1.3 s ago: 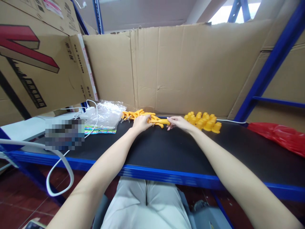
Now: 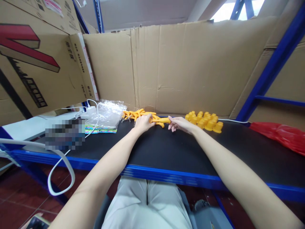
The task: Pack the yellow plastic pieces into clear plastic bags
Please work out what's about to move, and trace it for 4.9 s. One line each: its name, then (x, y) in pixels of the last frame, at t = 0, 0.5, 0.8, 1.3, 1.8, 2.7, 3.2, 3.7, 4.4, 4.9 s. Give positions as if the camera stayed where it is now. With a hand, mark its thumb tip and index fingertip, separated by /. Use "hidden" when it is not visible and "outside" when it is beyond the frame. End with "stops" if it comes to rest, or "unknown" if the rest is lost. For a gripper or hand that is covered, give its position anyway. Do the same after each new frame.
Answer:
yellow plastic bell-shaped cap: (166, 120) (166, 120) (166, 120) (166, 120) (167, 117) (185, 115) (184, 118) stops
yellow plastic curved stem with spring: (157, 120) (157, 120) (156, 120) (157, 120) (158, 118) (180, 116) stops
yellow plastic bell-shaped cap: hidden hidden hidden hidden hidden hidden hidden (198, 127) (177, 121) (168, 124)
yellow plastic curved stem with spring: hidden hidden hidden hidden hidden hidden (162, 125) (157, 122) (149, 117) (147, 118)
left hand: (155, 123)/(152, 118) (155, 123)/(152, 118) (155, 123)/(152, 119) (155, 123)/(152, 118) (157, 123)/(154, 113) (156, 124)/(158, 123) (160, 126)/(165, 124) (161, 123)/(165, 122) (149, 116)/(152, 114) (149, 118)/(149, 115)
right hand: (168, 117)/(167, 123) (167, 119)/(168, 121) (168, 120)/(167, 119) (167, 121)/(168, 120) (169, 115)/(169, 117) (182, 121)/(178, 120) (189, 118)/(188, 116) (198, 123)/(199, 121) (175, 125)/(177, 121) (168, 127)/(166, 122)

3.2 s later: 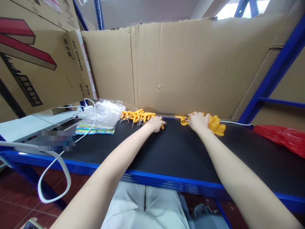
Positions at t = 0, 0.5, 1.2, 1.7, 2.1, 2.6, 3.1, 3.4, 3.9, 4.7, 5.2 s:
yellow plastic bell-shaped cap: hidden (199, 129) (177, 122) (168, 125) stops
yellow plastic curved stem with spring: (162, 126) (156, 123) (148, 118) (146, 119) (148, 119) (156, 123) stops
left hand: (159, 127)/(165, 125) (160, 124)/(165, 123) (149, 117)/(151, 115) (148, 119)/(149, 115) (149, 120)/(150, 116) (151, 126)/(152, 121) stops
right hand: (189, 119)/(189, 118) (199, 125)/(200, 123) (175, 127)/(177, 122) (168, 128)/(166, 124) (168, 127)/(165, 122) (167, 128)/(164, 120) (166, 121)/(165, 124) (165, 126)/(166, 123) (167, 126)/(168, 120) (168, 118)/(168, 130) (168, 123)/(169, 125)

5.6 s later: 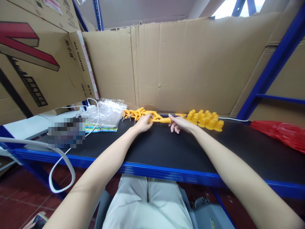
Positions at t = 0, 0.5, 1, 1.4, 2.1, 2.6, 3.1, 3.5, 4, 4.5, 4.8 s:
right hand: (169, 115)/(168, 125) (168, 118)/(167, 120) (168, 121)/(169, 121) (169, 122)/(168, 119) (167, 122)/(168, 120) (167, 117)/(169, 125) (166, 119)/(167, 121) (166, 116)/(168, 123) (167, 120)/(167, 120) (167, 119)/(168, 122) (167, 117)/(169, 123)

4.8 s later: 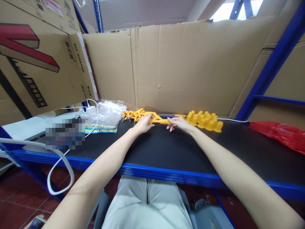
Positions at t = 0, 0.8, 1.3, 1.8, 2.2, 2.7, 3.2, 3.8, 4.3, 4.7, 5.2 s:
yellow plastic bell-shaped cap: (165, 122) (165, 121) (167, 117) (184, 112) (179, 116) (178, 117) stops
yellow plastic curved stem with spring: (156, 121) (157, 121) (158, 119) (176, 109) (175, 114) stops
yellow plastic bell-shaped cap: hidden hidden hidden hidden hidden hidden hidden (188, 127) (169, 127) (167, 124) (164, 126)
yellow plastic curved stem with spring: hidden hidden hidden hidden hidden hidden (158, 118) (153, 111) (148, 110) stops
left hand: (154, 125)/(153, 120) (155, 125)/(154, 119) (155, 125)/(155, 116) (155, 125)/(156, 114) (155, 126)/(157, 117) (156, 127)/(158, 121) (154, 123)/(160, 118) (154, 117)/(153, 112) (151, 113)/(149, 116) (152, 114)/(150, 116) (151, 111)/(151, 113)
right hand: (167, 118)/(169, 124) (166, 117)/(166, 123) (169, 114)/(167, 118) (180, 114)/(185, 111) (178, 120)/(180, 116) (177, 121)/(180, 119) (190, 116)/(191, 111) (189, 123)/(187, 121) (166, 131)/(169, 127) (167, 129)/(168, 124) (164, 129)/(162, 126)

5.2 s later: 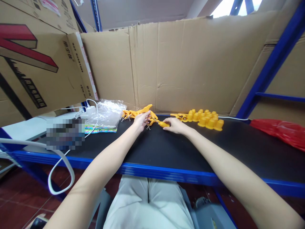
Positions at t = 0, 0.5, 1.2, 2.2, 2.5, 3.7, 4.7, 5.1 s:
yellow plastic curved stem with spring: (146, 109) (147, 109) (147, 113) (154, 119) stops
left hand: (150, 111)/(151, 112) (151, 110)/(151, 113) (153, 113)/(151, 117) (151, 124)/(152, 119) (152, 125)/(152, 120) stops
right hand: (164, 128)/(162, 125) (162, 128)/(160, 124) (164, 126)/(162, 122) (167, 122)/(168, 119) (168, 116)/(169, 123) (169, 121)/(168, 119) (167, 118)/(168, 122) (166, 118)/(167, 122)

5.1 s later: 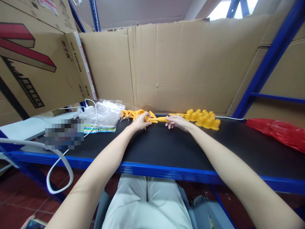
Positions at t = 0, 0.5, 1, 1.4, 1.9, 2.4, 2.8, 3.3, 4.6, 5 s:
yellow plastic bell-shaped cap: (163, 119) (165, 117) (165, 119) (167, 119) (167, 119) (167, 119) (166, 120) (165, 119) (186, 109) (172, 116)
yellow plastic curved stem with spring: (153, 119) (154, 119) (155, 119) (156, 118) (156, 118) (156, 118) (156, 119) (156, 119) (177, 105) (168, 113)
right hand: (165, 118)/(165, 121) (166, 121)/(165, 115) (163, 122)/(161, 119) (163, 121)/(165, 124) (162, 123)/(162, 121) (163, 119)/(164, 123) (161, 120)/(162, 124) (167, 112)/(170, 122) (179, 109)/(182, 107) (172, 119)/(171, 115)

